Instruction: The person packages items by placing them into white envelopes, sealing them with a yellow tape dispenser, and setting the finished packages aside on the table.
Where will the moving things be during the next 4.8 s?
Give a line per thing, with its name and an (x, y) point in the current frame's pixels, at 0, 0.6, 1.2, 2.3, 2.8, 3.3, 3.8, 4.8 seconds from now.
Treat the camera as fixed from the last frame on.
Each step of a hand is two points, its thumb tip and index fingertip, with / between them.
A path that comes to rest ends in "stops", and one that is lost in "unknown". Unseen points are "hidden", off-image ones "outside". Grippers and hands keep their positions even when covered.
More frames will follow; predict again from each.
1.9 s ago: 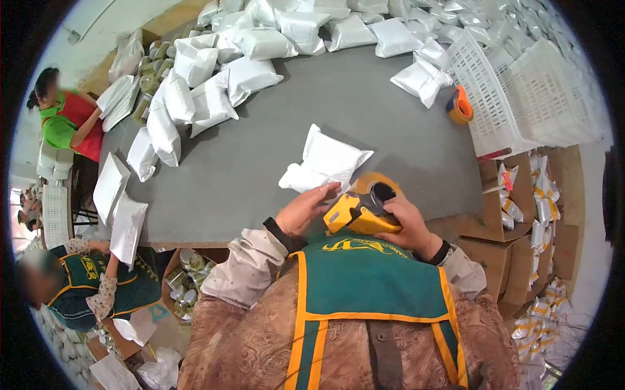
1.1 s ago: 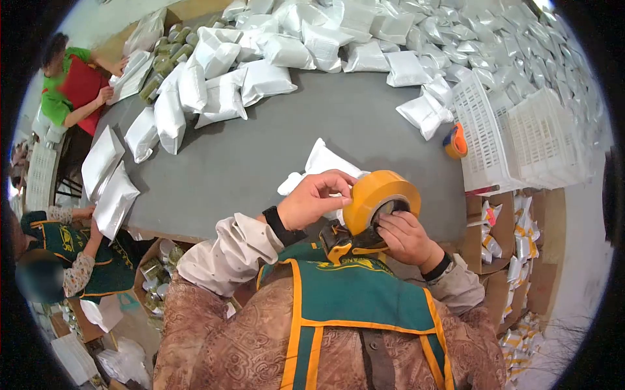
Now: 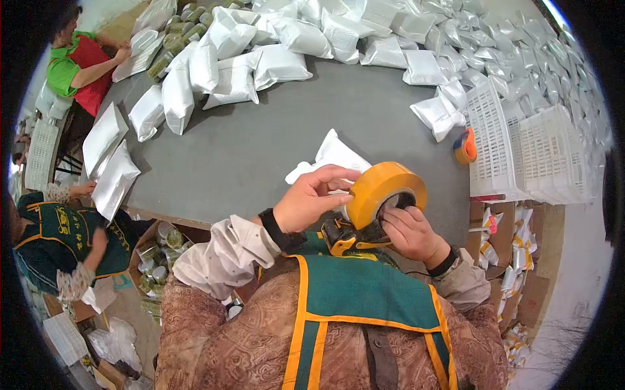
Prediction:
yellow tape dispenser: (376, 208) (375, 211) (370, 212) (376, 218) (378, 217) (375, 201) (366, 203) (381, 185)
white padded envelope package: (330, 161) (330, 161) (330, 161) (330, 161) (335, 177) (336, 179) (324, 168) (333, 160)
left hand: (346, 195)/(357, 174) (346, 191)/(348, 189) (336, 202)/(333, 198) (319, 210)/(321, 207) (301, 170)/(298, 166) (320, 186)/(332, 186) (313, 182)/(304, 164) (297, 165)/(316, 161)
right hand: (392, 233)/(388, 224) (389, 238)/(385, 228) (386, 239)/(382, 226) (390, 246)/(393, 222) (383, 213)/(393, 217) (390, 193)/(382, 199) (372, 199)/(376, 202) (383, 195)/(396, 187)

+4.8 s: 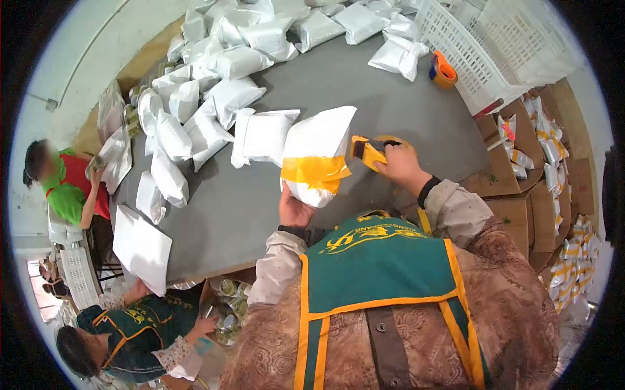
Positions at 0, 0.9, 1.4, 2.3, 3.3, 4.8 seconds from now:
yellow tape dispenser: (376, 153) (393, 146) (389, 143) (380, 175) (335, 177) (385, 113)
white padded envelope package: (263, 136) (268, 134) (309, 185) (308, 188) (291, 191) (308, 196)
left hand: (284, 179)/(301, 167) (289, 136)/(256, 115) (297, 211)/(313, 189) (267, 175)/(269, 178) (257, 167)/(281, 168) (259, 171)/(268, 158)
right hand: (378, 163)/(388, 149) (562, 134)/(556, 124) (387, 164)/(396, 152) (380, 179)/(393, 172) (353, 193)/(356, 170) (382, 109)/(394, 112)

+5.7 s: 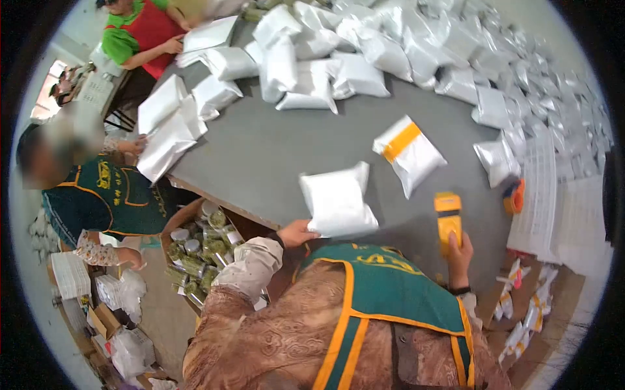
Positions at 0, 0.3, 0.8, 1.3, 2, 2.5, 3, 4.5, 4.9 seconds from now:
yellow tape dispenser: (449, 222) (403, 234) (394, 247) (410, 249) (387, 217) (401, 240) (421, 229) (491, 250) (485, 253)
white padded envelope package: (338, 201) (374, 212) (374, 212) (378, 216) (370, 193) (380, 203) (381, 194) (463, 222) (465, 217)
left hand: (318, 236)/(322, 227) (333, 218)/(329, 205) (350, 216)/(354, 217) (348, 213)/(344, 212) (352, 194)/(336, 176) (358, 195)/(350, 190) (349, 191)/(362, 194) (423, 211)/(423, 194) (437, 237)/(447, 204)
right hand: (452, 234)/(451, 235) (412, 250)/(419, 241) (404, 264)/(410, 256) (411, 252)/(425, 257) (395, 226)/(399, 232) (406, 241)/(413, 244) (432, 230)/(428, 239) (504, 258)/(500, 264) (484, 248)/(506, 234)

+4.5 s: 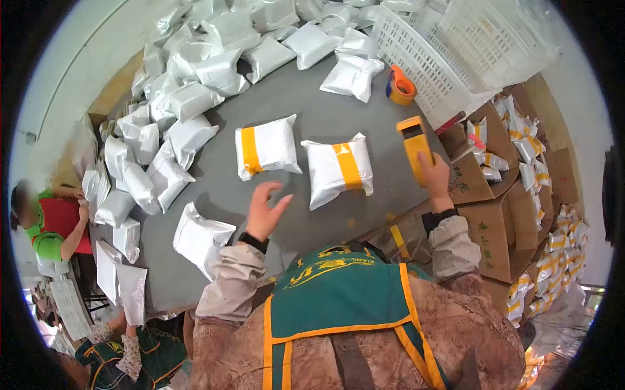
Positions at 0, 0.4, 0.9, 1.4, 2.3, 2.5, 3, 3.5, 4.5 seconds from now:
yellow tape dispenser: (417, 149) (414, 158) (413, 158) (413, 158) (413, 158) (413, 158) (409, 159) (410, 158) (350, 192)
white padded envelope package: (268, 148) (268, 148) (268, 148) (260, 150) (378, 225) (473, 194) hidden hidden hidden
white padded envelope package: (338, 171) (346, 159) (338, 162) (326, 182) (502, 161) (531, 159) hidden hidden hidden
white padded envelope package: (202, 240) (202, 240) (202, 240) (202, 240) hidden hidden (203, 234) (283, 218) (286, 216)
left hand: (289, 200)/(278, 186) (341, 197)/(323, 164) (307, 179)/(294, 173) (270, 172)/(271, 175) (359, 211)/(362, 206) (345, 204)/(349, 203) (206, 232)/(179, 225) (303, 246)/(288, 211) (238, 204)/(242, 206)
right hand: (420, 153)/(427, 158) (392, 164)/(403, 131) (363, 176)/(357, 147) (351, 178)/(358, 172) (421, 224)/(419, 211) (503, 191)/(504, 183) (407, 158)/(415, 131) (407, 178)/(416, 166) (348, 200)/(361, 189)

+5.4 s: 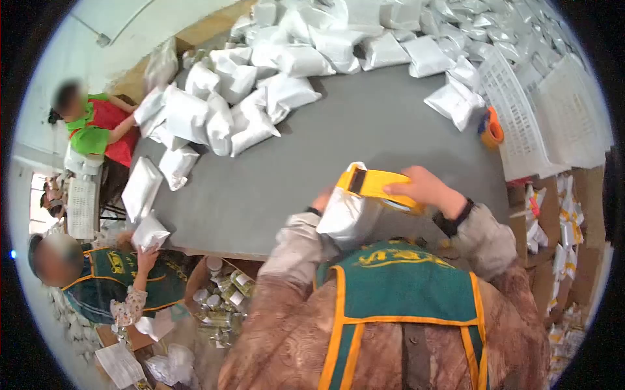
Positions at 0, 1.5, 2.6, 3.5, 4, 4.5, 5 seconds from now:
yellow tape dispenser: (383, 187) (395, 185) (413, 173) (393, 195) (410, 183) (412, 179) (387, 184)
white padded envelope package: (348, 207) (328, 217) hidden hidden hidden hidden hidden
white padded envelope package: hidden (294, 176) (357, 195) (354, 198) (354, 198) (362, 193) (353, 196)
left hand: (346, 185)/(351, 180) (304, 225)/(319, 197) (349, 219)/(371, 179) (335, 190)/(342, 189) (316, 194)/(315, 199) (355, 184)/(350, 184) (342, 201)/(345, 177)
right hand: (387, 190)/(399, 185) (393, 209)/(405, 196) (424, 200)/(431, 172) (408, 203)/(411, 192) (405, 183)/(418, 175) (409, 180)/(421, 175) (392, 184)/(394, 187)

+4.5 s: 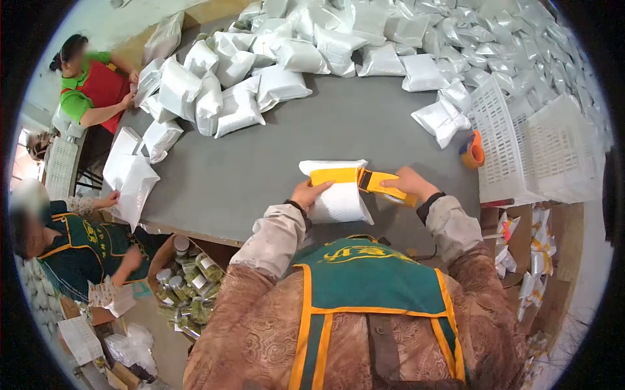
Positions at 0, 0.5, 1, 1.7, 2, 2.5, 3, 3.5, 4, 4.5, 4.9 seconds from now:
yellow tape dispenser: (387, 185) (362, 186) (400, 219) (372, 216) (402, 196) (416, 199) (416, 199) (418, 196) (410, 216) (394, 232) (427, 205)
white padded envelope package: (336, 191) (326, 191) (335, 192) (310, 216) (315, 205) (357, 201) (530, 232) hidden hidden hidden hidden
white padded envelope package: hidden hidden hidden (305, 151) (305, 151) (305, 151) (308, 152) (344, 206) (361, 217) (354, 212) (354, 212)
left hand: (330, 181)/(326, 181) (315, 194)/(321, 173) (328, 189)/(322, 177) (296, 205)/(312, 205) (294, 200)/(309, 194) (335, 194)/(356, 195) (327, 168)/(315, 136) (355, 220)/(342, 192) (367, 212)/(366, 202) (359, 222)/(362, 222) (299, 205)/(303, 211)
right hand: (384, 185)/(396, 183) (367, 185)/(368, 189) (404, 220)/(409, 222) (373, 221)/(383, 218) (399, 203)/(411, 204) (402, 211)/(389, 200) (533, 264)/(530, 252) (402, 214)/(416, 205) (419, 237)/(420, 216) (410, 245)/(407, 233) (432, 205)/(435, 202)

